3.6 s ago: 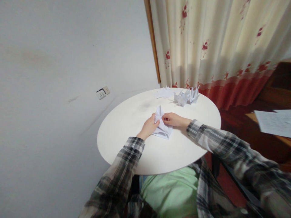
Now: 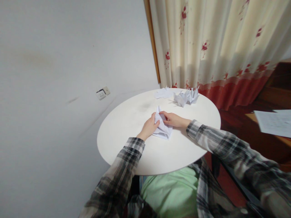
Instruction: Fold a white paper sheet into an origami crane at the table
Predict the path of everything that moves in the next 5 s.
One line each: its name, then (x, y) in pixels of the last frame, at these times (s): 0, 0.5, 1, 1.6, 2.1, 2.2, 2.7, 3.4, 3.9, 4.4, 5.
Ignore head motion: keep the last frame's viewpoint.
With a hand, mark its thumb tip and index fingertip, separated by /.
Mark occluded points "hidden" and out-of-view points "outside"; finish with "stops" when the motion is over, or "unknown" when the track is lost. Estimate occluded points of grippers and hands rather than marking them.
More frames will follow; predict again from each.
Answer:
right hand: (163, 122)/(159, 114) (163, 122)/(159, 113) (163, 122)/(159, 114) (163, 122)/(159, 115) (163, 122)/(159, 115) (163, 122)/(159, 115) (163, 122)/(159, 116) (163, 122)/(159, 116) (164, 123)/(159, 116) (165, 121)/(160, 117) (162, 123)/(163, 119)

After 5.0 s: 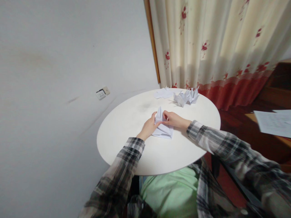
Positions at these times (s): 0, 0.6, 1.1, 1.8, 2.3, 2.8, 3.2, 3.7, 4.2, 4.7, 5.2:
left hand: (161, 122)/(157, 112) (161, 122)/(158, 114) (162, 123)/(160, 121) (160, 120)/(159, 123) (160, 119)/(159, 122) (159, 119)/(158, 121) (157, 118)/(154, 119) (161, 122)/(157, 120) (159, 121)/(156, 122) stops

